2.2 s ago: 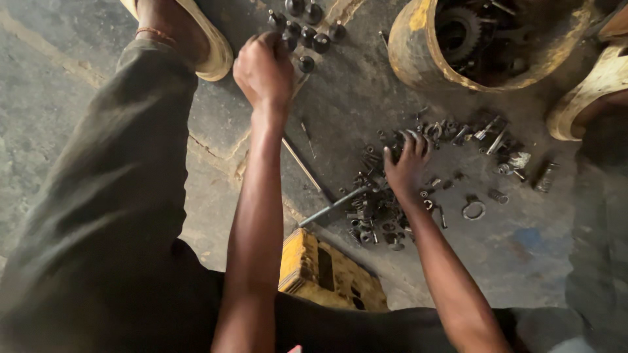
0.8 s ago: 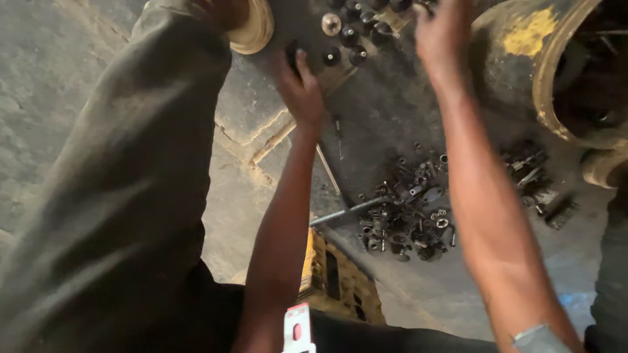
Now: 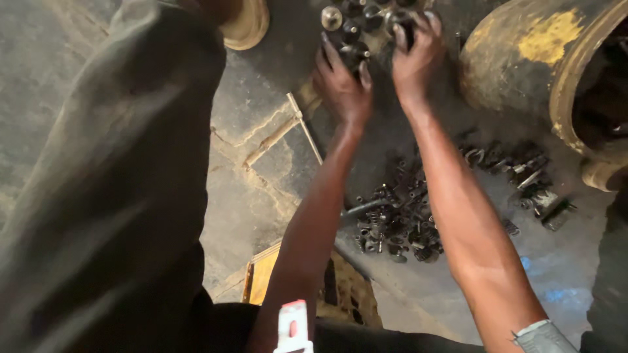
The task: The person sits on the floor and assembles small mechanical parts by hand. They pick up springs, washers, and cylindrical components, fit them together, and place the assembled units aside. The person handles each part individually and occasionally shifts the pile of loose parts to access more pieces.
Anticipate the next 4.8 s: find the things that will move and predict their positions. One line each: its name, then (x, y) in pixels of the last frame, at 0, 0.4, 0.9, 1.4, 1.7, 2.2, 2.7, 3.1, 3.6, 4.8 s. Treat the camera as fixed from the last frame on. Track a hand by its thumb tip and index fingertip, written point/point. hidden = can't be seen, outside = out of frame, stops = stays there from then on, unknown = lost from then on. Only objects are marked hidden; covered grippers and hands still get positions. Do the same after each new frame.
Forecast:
metal shaft with lobed rotor: hidden hidden hidden hidden hidden (448, 182) outside outside outside outside
steel outer rotor ring: hidden hidden hidden hidden hidden (506, 217) outside outside outside outside
left hand: (364, 66)/(324, 40) (366, 64)/(324, 40) (353, 76)/(307, 58) (348, 1)/outside (387, 141)/(379, 129) (469, 192)/(457, 170) outside outside outside outside
right hand: (399, 28)/(408, 15) (403, 102)/(428, 81) (480, 202)/(496, 179) outside (574, 221)/(594, 214) (502, 215)/(516, 205) outside outside outside outside

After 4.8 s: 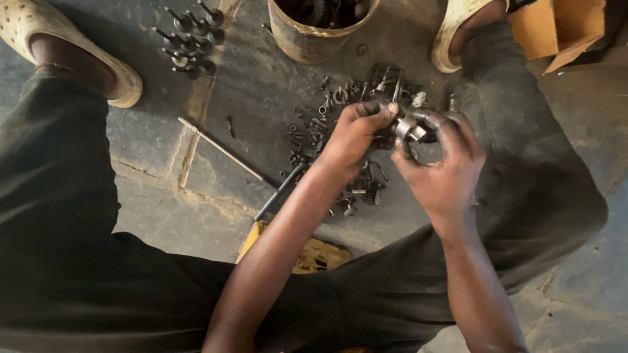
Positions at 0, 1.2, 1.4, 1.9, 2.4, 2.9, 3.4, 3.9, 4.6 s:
metal shaft with lobed rotor: (402, 123) (401, 124) (401, 122) (396, 119) (401, 119) (400, 118) (386, 114) (389, 113) (392, 110)
left hand: (393, 106)/(398, 119) (393, 103)/(402, 114) (391, 104)/(401, 114) (387, 104)/(398, 114) (391, 106)/(401, 115) (387, 107)/(394, 118) (371, 98)/(378, 113) (377, 98)/(383, 111) (378, 96)/(383, 108)

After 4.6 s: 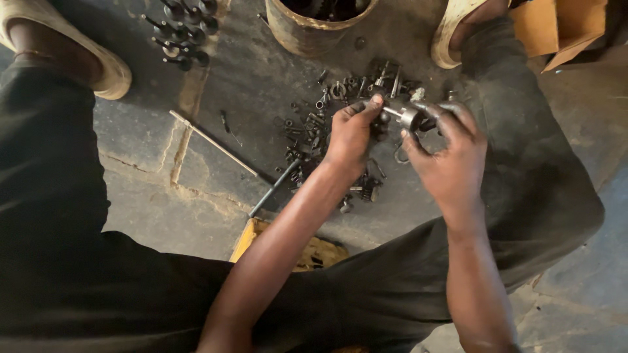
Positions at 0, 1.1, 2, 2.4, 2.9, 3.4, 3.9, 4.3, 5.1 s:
metal shaft with lobed rotor: (392, 112) (397, 116) (393, 125) (394, 118) (395, 120) (397, 123) (402, 118) (406, 119) (323, 71)
steel outer rotor ring: (410, 118) (408, 124) (394, 145) (399, 137) (403, 135) (410, 124) (414, 122) (421, 118) (407, 54)
left hand: (378, 97)/(383, 110) (389, 99)/(397, 113) (391, 99)/(400, 114) (392, 97)/(396, 114) (391, 96)/(395, 114) (395, 122)/(395, 120) (391, 113)/(397, 102) (394, 113)/(394, 109) (317, 82)/(312, 71)
right hand: (405, 134)/(423, 106) (403, 135)/(418, 113) (391, 155)/(394, 128) (395, 147)/(393, 124) (397, 147)/(401, 116) (404, 138)/(415, 111) (405, 135)/(417, 108) (408, 132)/(419, 113) (409, 90)/(425, 54)

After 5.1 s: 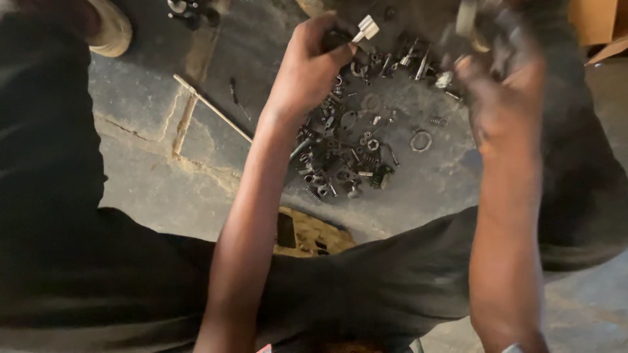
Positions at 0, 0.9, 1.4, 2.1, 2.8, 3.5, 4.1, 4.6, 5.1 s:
metal shaft with lobed rotor: (361, 34) (351, 49) (331, 215) (316, 310) (328, 340) (329, 341) (326, 314) (225, 250) (252, 251)
steel outer rotor ring: (468, 20) (448, 118) (436, 180) (343, 311) (337, 344) (332, 340) (330, 314) (228, 253) (253, 249)
left hand: (353, 48)/(348, 34) (350, 57)/(345, 47) (321, 214)/(326, 189) (290, 316)/(298, 299) (315, 326)/(323, 327) (318, 324)/(325, 326) (300, 321)/(307, 287) (216, 260)/(247, 227) (247, 278)/(260, 213)
right hand: (463, 65)/(489, 22) (375, 152)/(383, 137) (427, 195)/(425, 153) (351, 323)/(351, 279) outside/(331, 316) outside/(331, 313) (328, 320)/(322, 285) (484, 163)/(533, 116) (427, 163)/(439, 129)

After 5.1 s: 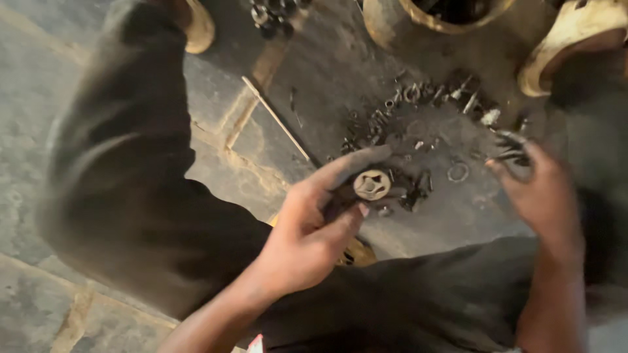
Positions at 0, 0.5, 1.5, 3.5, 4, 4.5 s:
metal shaft with lobed rotor: (370, 186) (388, 211) (352, 171) hidden hidden hidden
steel outer rotor ring: (372, 184) (389, 208) (353, 170) hidden hidden hidden
left hand: (361, 208)/(385, 155) (363, 228)/(402, 173) (355, 186)/(356, 147) unknown
right hand: (489, 165)/(505, 138) (426, 215)/(437, 170) (553, 133)/(558, 121) (420, 195)/(424, 172) (347, 164)/(358, 124) (379, 167)/(387, 134)

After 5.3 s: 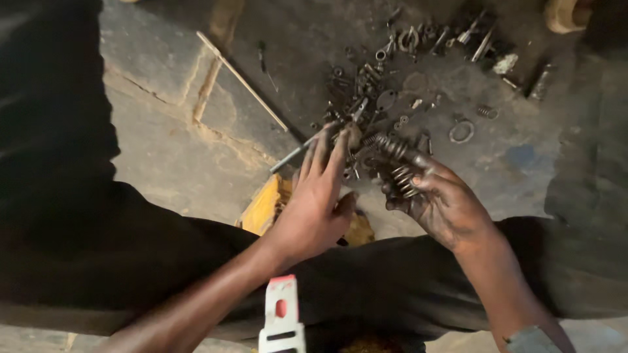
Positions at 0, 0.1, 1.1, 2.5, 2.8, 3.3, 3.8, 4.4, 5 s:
metal bracket with coil springs: (397, 169) (391, 175) (386, 187) (413, 200) (415, 205) (417, 198) (398, 205) (386, 202) (388, 172)
left hand: (354, 198)/(344, 133) (370, 197)/(362, 142) (358, 182)/(364, 191) (369, 222)/(365, 177) (372, 231)/(366, 188) (374, 231)/(364, 182) (371, 226)/(373, 190) (352, 193)/(377, 178) (353, 217)/(389, 165)
right hand: (417, 180)/(393, 149) (417, 186)/(385, 155) (416, 190)/(386, 178) (411, 225)/(424, 210) (414, 229)/(426, 216) (411, 211)/(426, 199) (409, 215)/(394, 192) (400, 223)/(385, 203) (451, 153)/(397, 151)

